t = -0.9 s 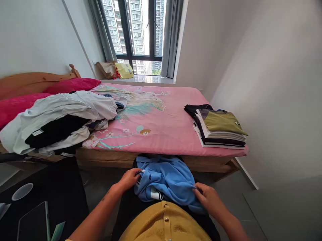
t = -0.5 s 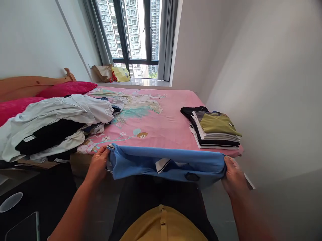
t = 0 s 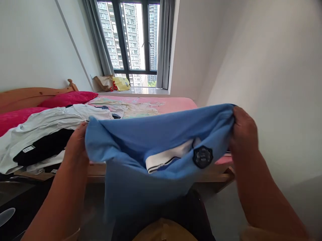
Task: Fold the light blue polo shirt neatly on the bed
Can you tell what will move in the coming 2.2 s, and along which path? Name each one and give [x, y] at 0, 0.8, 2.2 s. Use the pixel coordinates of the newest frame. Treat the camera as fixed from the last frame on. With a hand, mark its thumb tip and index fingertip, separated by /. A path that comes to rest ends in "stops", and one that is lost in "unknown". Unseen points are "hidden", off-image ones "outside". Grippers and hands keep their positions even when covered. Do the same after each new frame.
left hand: [93, 124]/[94, 120] [138, 187]/[136, 176] [168, 192]/[165, 172]
right hand: [234, 108]/[227, 111] [181, 188]/[184, 177] [191, 172]/[189, 170]

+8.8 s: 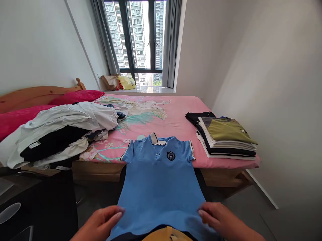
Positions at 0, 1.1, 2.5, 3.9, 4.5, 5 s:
light blue polo shirt: [160, 184] [158, 167] [161, 154] [160, 143] stops
left hand: [123, 214]/[124, 220] [146, 138]/[146, 132] [151, 123]/[152, 124] [158, 137]/[159, 137] [159, 136]/[160, 136] [161, 135]/[160, 135]
right hand: [201, 212]/[203, 225] [166, 133]/[166, 134] [167, 121]/[167, 121] [163, 135]/[161, 135] stops

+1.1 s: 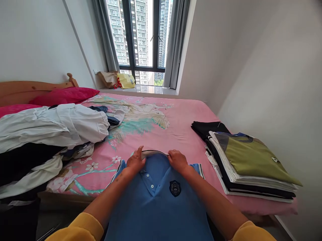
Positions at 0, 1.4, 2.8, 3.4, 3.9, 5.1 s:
light blue polo shirt: [158, 211] [162, 185] [162, 169] stops
left hand: [144, 160]/[144, 150] [151, 136]/[152, 137] [159, 157]/[160, 158] [161, 156]/[161, 156] [163, 155]/[161, 154] [161, 155]/[160, 153]
right hand: [170, 154]/[169, 156] [171, 134]/[171, 135] [165, 155]/[163, 154] [166, 155]/[164, 156] stops

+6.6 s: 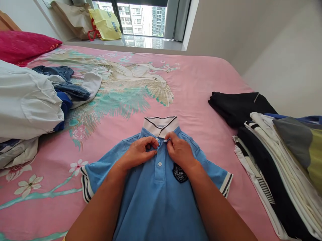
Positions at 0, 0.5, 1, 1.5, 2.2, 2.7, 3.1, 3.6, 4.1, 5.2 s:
light blue polo shirt: [159, 199] [159, 199] [159, 200] [159, 200] [158, 200] [159, 200] [159, 200] [159, 201] [158, 202] [159, 217]
left hand: [155, 152]/[159, 148] [157, 150]/[157, 146] [158, 150]/[157, 148] [158, 150]/[157, 148] [158, 150]/[156, 149] [158, 150]/[154, 149] [159, 152]/[155, 148] [156, 150]/[156, 151] [139, 132]/[138, 131] [106, 169]/[105, 154]
right hand: [170, 141]/[165, 139] [165, 151]/[162, 151] [163, 151]/[160, 147] [165, 151]/[162, 148] [163, 147]/[162, 150] [162, 151]/[161, 150] [163, 152]/[162, 154] [163, 152]/[164, 154] [180, 133]/[177, 132] [184, 141]/[186, 141]

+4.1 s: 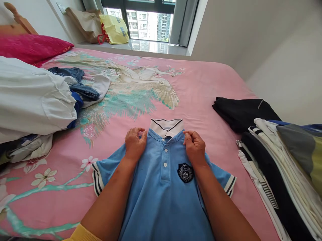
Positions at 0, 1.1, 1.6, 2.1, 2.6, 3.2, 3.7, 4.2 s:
light blue polo shirt: [165, 199] [164, 215] outside outside outside outside outside outside
left hand: [147, 132]/[146, 131] [116, 165]/[115, 152] [64, 199]/[68, 181] outside/[61, 238] outside unknown
right hand: [187, 135]/[183, 133] [190, 142]/[191, 143] [226, 195]/[222, 187] [243, 197]/[244, 199] outside outside unknown

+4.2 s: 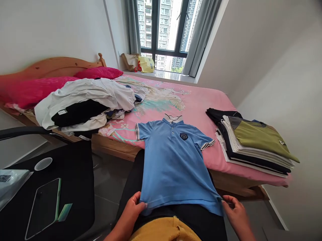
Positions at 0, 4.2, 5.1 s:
light blue polo shirt: [176, 162] [179, 132] [179, 130]
left hand: [147, 204]/[147, 199] [144, 144]/[143, 148] [146, 142]/[145, 141]
right hand: [222, 197]/[224, 196] [210, 147]/[208, 145] [222, 159]/[223, 156]

